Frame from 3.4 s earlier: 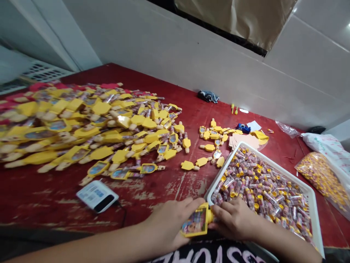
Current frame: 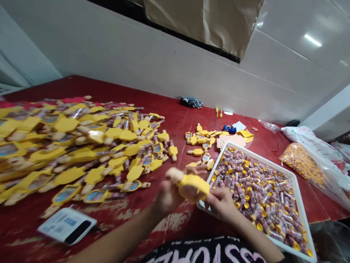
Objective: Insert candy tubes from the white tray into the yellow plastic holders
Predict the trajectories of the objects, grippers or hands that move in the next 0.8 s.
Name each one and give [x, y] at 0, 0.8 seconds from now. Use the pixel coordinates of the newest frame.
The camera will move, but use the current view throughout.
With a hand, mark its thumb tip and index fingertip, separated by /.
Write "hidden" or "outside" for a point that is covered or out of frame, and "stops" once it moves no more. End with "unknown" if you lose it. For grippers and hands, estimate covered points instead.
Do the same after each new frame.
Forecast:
yellow plastic holder: [192, 187] [191, 206]
candy tube with yellow cap: [211, 196] [211, 208]
left hand: [173, 175]/[193, 173] [174, 205]/[186, 203]
right hand: [206, 197]/[203, 205] [212, 189]/[205, 211]

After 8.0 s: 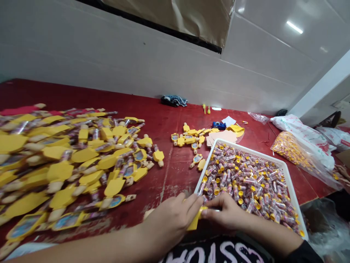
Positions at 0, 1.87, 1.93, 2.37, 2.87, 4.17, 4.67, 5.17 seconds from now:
yellow plastic holder: [194, 218] hidden [128, 168] hidden hidden hidden hidden hidden
yellow plastic holder: [197, 159] [197, 159] [197, 159] [197, 159] [195, 161] [175, 174] stops
candy tube with yellow cap: [207, 212] hidden [141, 153] hidden hidden hidden hidden hidden
right hand: [201, 213]/[201, 221] [216, 165]/[214, 174] [218, 160]/[219, 164] [210, 155]/[214, 149] [241, 173]/[238, 164] [218, 154]/[221, 153] [249, 167]/[250, 167] [210, 152]/[212, 153]

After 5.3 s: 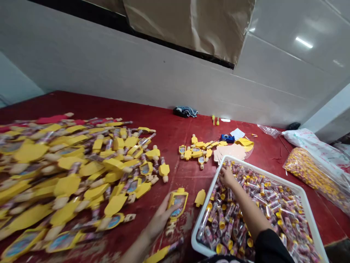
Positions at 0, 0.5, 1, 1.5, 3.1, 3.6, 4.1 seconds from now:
yellow plastic holder: [177, 204] [201, 246] outside outside hidden hidden hidden
yellow plastic holder: [200, 197] [200, 197] [200, 197] [200, 197] [201, 197] [185, 195] [164, 219]
candy tube with yellow cap: hidden [231, 242] outside outside hidden hidden hidden
candy tube with yellow cap: hidden hidden hidden hidden [266, 191] [250, 209] [234, 238]
left hand: [181, 201]/[178, 192] outside/[208, 236] outside outside [200, 193]/[198, 186] [189, 195]/[186, 191] [169, 228]/[164, 219]
right hand: [218, 173]/[220, 173] [227, 253]/[228, 233] outside outside [268, 183]/[261, 190] [254, 201]/[247, 211] [228, 241]/[226, 234]

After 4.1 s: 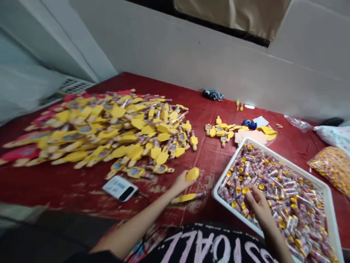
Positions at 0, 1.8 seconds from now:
yellow plastic holder: [192, 175] [216, 182]
left hand: [196, 180]/[193, 174] [221, 185]/[219, 175]

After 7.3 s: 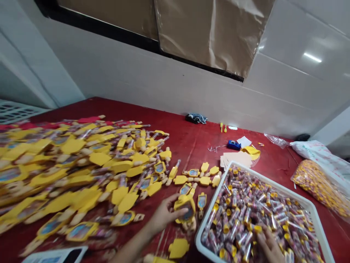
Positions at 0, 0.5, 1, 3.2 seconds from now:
yellow plastic holder: [185, 208] outside outside hidden
yellow plastic holder: [179, 248] [179, 248] [179, 248] [187, 252]
left hand: [185, 209]/[185, 202] outside outside outside/[191, 246]

